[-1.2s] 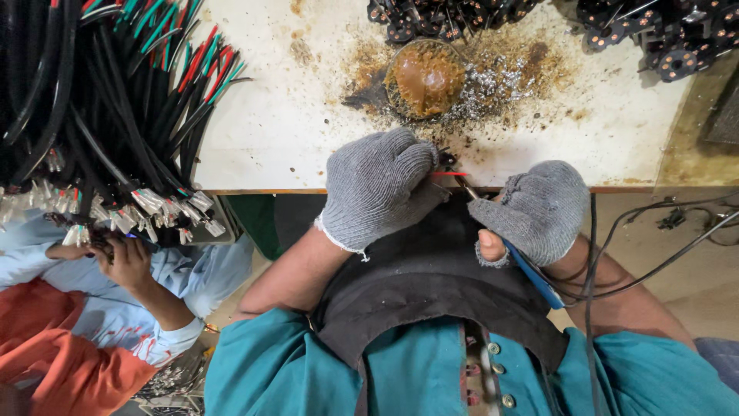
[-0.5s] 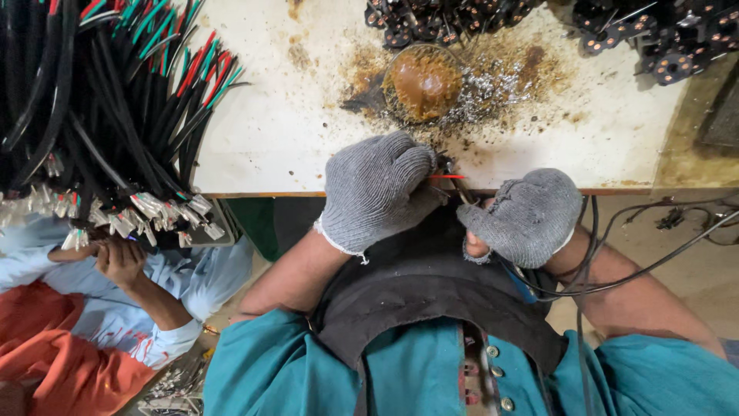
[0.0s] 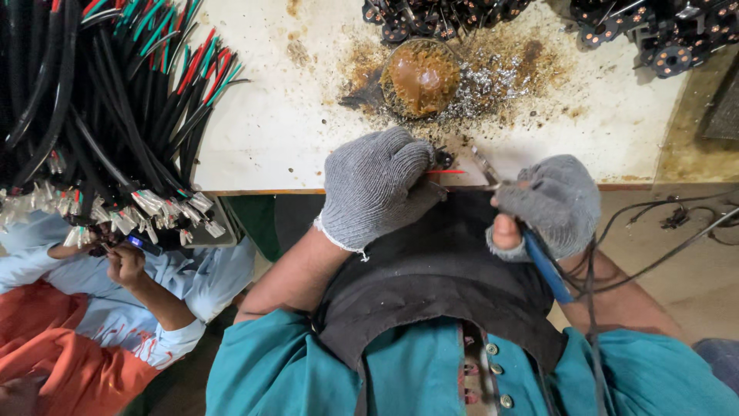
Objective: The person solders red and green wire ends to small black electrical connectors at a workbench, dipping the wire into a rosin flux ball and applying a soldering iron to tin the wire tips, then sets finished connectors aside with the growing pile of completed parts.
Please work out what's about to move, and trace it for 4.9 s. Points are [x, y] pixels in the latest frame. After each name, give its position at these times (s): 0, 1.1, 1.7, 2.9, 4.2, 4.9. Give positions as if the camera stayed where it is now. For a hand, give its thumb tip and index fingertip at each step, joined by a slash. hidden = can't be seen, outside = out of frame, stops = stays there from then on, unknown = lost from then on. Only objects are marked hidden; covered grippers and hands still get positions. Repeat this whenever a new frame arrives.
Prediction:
blue-handled soldering iron: [525, 229] [525, 189] [537, 192] [539, 192] [534, 197] [537, 188]
black cable with red and green wires and connector: [430, 172] [433, 173] [447, 186] [444, 186] stops
left hand: [437, 192]/[421, 171] [440, 188]/[422, 172] [441, 203]/[441, 184] [443, 211]/[437, 181] [445, 189]/[436, 180] [444, 198]/[436, 181]
right hand: [491, 211]/[493, 200] [457, 174]/[471, 175] [465, 191]/[469, 183] [471, 192]/[479, 183] [459, 192]/[470, 183] [465, 200]/[486, 177]

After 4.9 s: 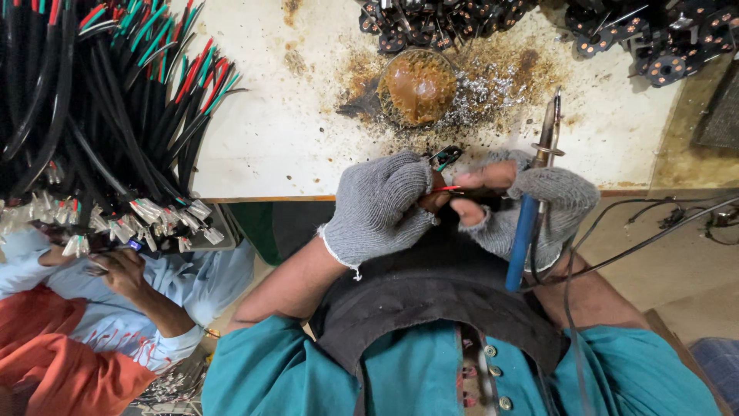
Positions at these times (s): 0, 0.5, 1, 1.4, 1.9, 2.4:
blue-handled soldering iron: [533, 193] [536, 192] [532, 205] [579, 177] [568, 186] [553, 183]
black cable with red and green wires and connector: [439, 188] [441, 193] [434, 203] [329, 120] [349, 105] [341, 101]
left hand: [441, 203]/[433, 187] [439, 213]/[438, 191] [433, 225]/[429, 205] [372, 122]/[349, 126] [376, 103]/[356, 104] [375, 96]/[356, 98]
right hand: [463, 205]/[484, 182] [460, 202]/[474, 188] [459, 209]/[469, 200] [493, 166]/[511, 167] [497, 158]/[520, 163] [487, 150]/[496, 154]

